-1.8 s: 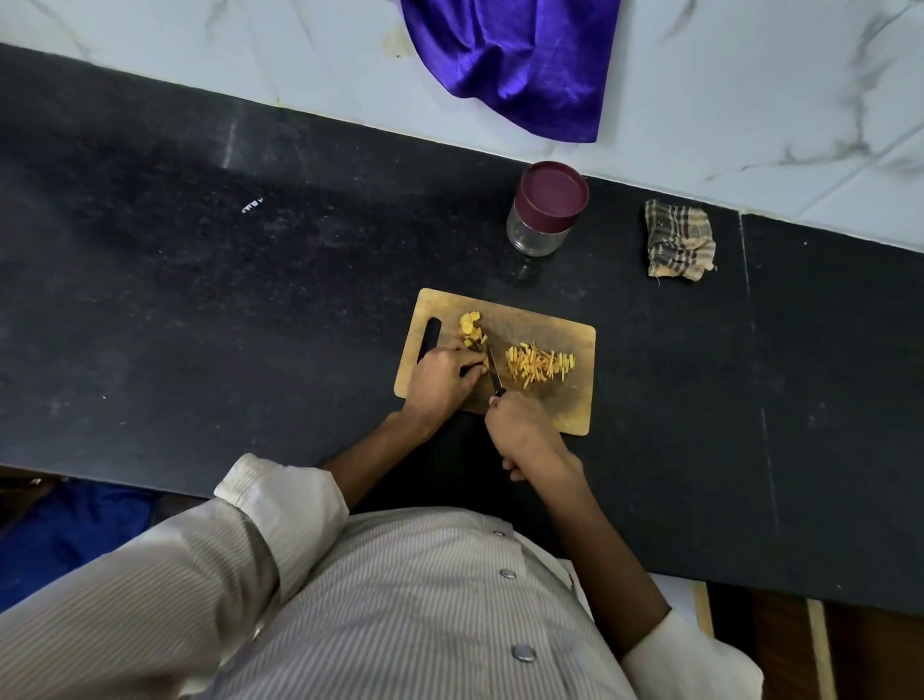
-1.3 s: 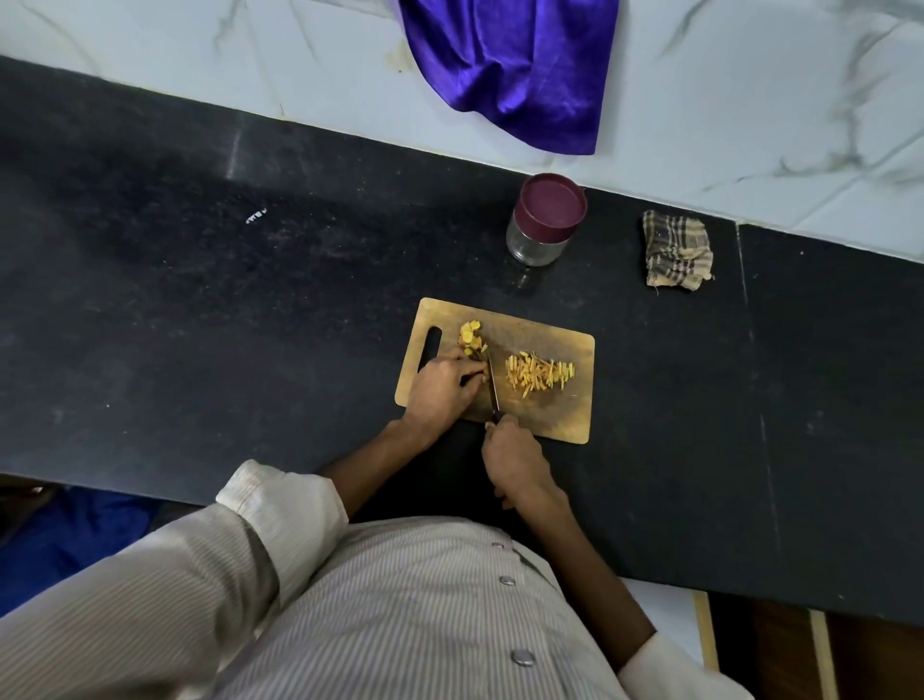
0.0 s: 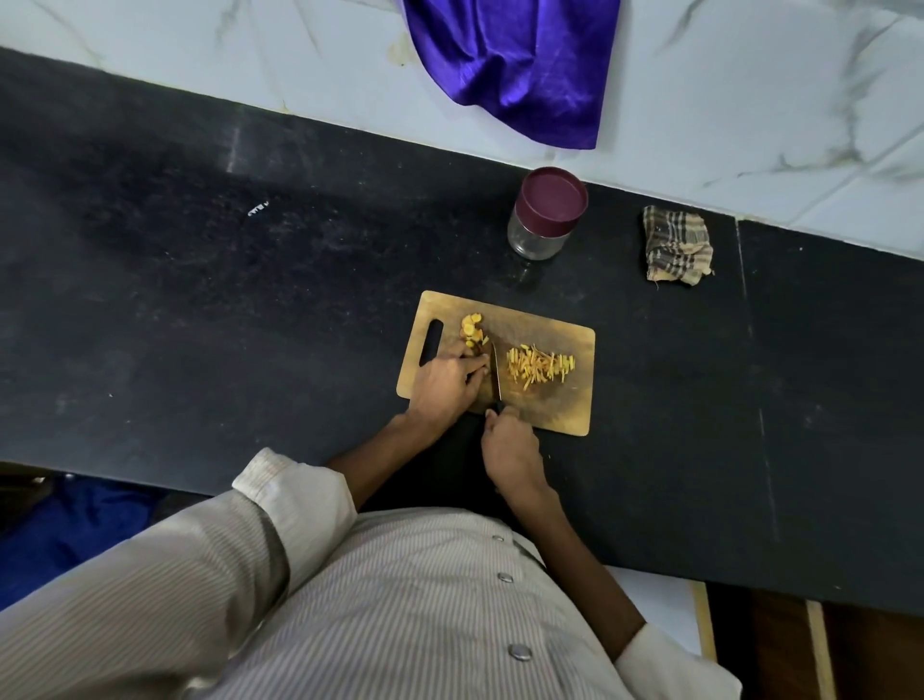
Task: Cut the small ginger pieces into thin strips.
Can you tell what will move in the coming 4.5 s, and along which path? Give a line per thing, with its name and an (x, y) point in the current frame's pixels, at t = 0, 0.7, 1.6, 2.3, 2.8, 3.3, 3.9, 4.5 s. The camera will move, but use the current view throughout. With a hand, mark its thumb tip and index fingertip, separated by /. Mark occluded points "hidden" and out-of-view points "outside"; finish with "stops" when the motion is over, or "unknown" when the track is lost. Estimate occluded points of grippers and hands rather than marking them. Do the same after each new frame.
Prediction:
small black-handled knife: (498, 387) (524, 380) (505, 381) (498, 380) (493, 388) (493, 389) (495, 395) (501, 388)
left hand: (482, 369)/(482, 357) (482, 368)/(483, 357) (482, 368)/(483, 357) (479, 371)/(481, 359) (475, 379)/(479, 362) (476, 380)/(474, 378) (475, 389)/(476, 372) (472, 402)/(475, 381)
right hand: (491, 409)/(497, 421) (516, 398)/(516, 417) (502, 405)/(504, 415) (496, 402)/(498, 415) (490, 418)/(496, 425) (493, 424)/(496, 426) (491, 424)/(503, 425) (489, 411)/(490, 426)

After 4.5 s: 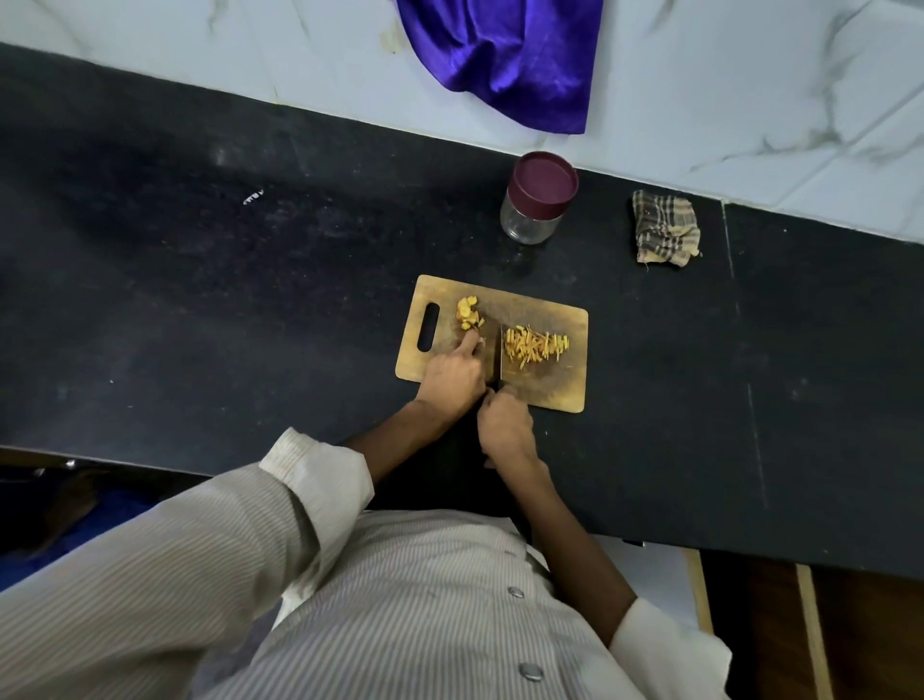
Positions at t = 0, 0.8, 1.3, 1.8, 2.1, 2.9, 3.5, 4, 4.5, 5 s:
small black-handled knife: (498, 367) (518, 359) (524, 356) (523, 363) (532, 366) (528, 369) (512, 365) (513, 364) (520, 369) (508, 369)
small ginger slice: hidden hidden hidden hidden hidden hidden (469, 302) (450, 308) (479, 344) (481, 343)
left hand: (470, 383)/(472, 361) (464, 360)/(474, 339) (464, 351)/(477, 326) (494, 340)/(518, 320) (463, 341)/(473, 327) (459, 354)/(470, 342) (465, 316)/(469, 297) (456, 309)/(462, 299) (474, 342)/(480, 331) (475, 344)/(478, 331)
right hand: (486, 389)/(488, 404) (513, 376)/(510, 380) (524, 367)/(522, 376) (523, 382)/(532, 378) (533, 377)/(537, 383) (527, 380)/(531, 390) (514, 381)/(518, 389) (514, 379)/(517, 386) (518, 381)/(520, 387) (507, 391)/(508, 397)

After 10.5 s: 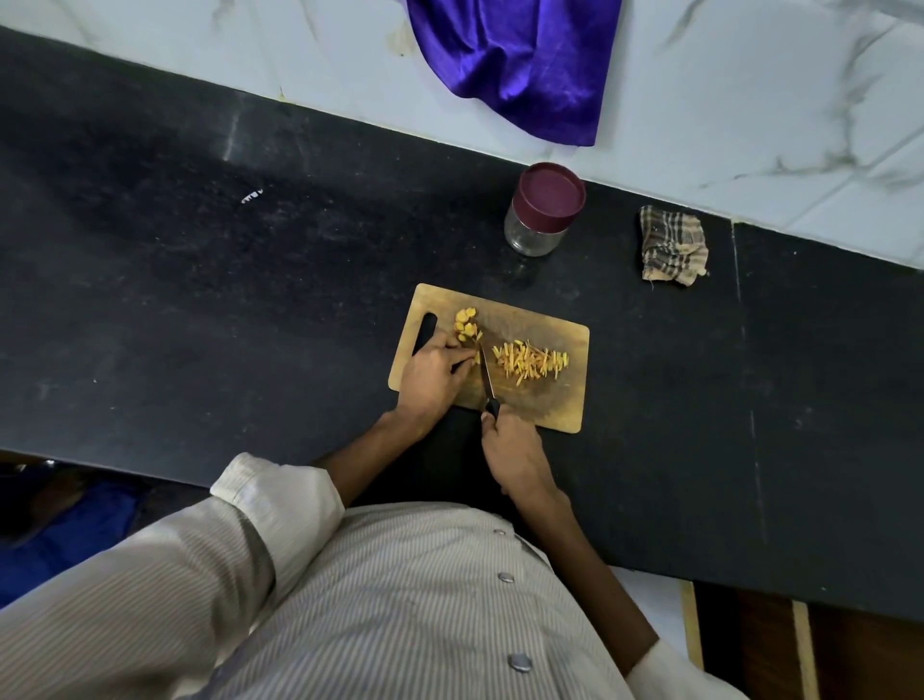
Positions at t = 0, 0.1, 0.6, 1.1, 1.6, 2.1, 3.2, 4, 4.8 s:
left hand: (470, 364)/(472, 350) (470, 363)/(473, 352) (460, 365)/(471, 353) (461, 365)/(471, 355) (457, 367)/(468, 356) (459, 369)/(468, 359) (455, 367)/(468, 353) (460, 372)/(468, 361) (448, 359)/(459, 346)

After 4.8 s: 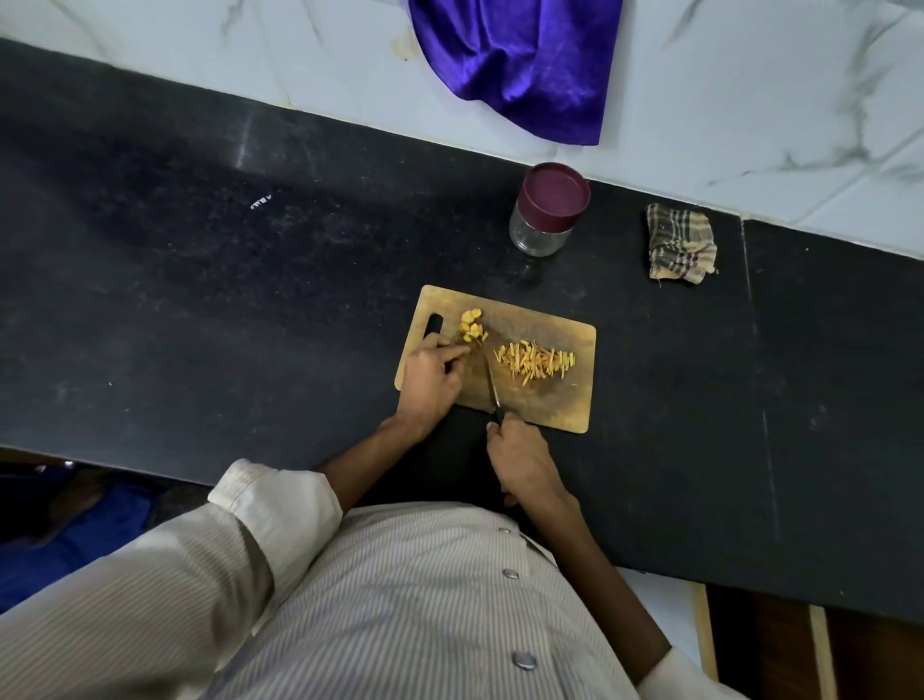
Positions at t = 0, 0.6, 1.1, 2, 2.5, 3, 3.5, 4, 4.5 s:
small ginger slice: hidden (467, 340) (485, 365) (486, 366) (485, 365) (483, 364) (484, 364) (482, 364) hidden
left hand: (453, 358)/(464, 346) (467, 342)/(459, 332) (482, 364)/(486, 353) (479, 365)/(484, 358) (481, 365)/(485, 356) (478, 366)/(481, 358) (478, 367)/(481, 358) (469, 363)/(474, 352) (452, 359)/(464, 346)
right hand: (489, 420)/(493, 433) (503, 416)/(504, 431) (501, 419)/(502, 434) (498, 410)/(495, 423) (497, 415)/(500, 427) (487, 411)/(488, 422) (495, 424)/(500, 433) (501, 415)/(503, 426) (507, 415)/(510, 423)

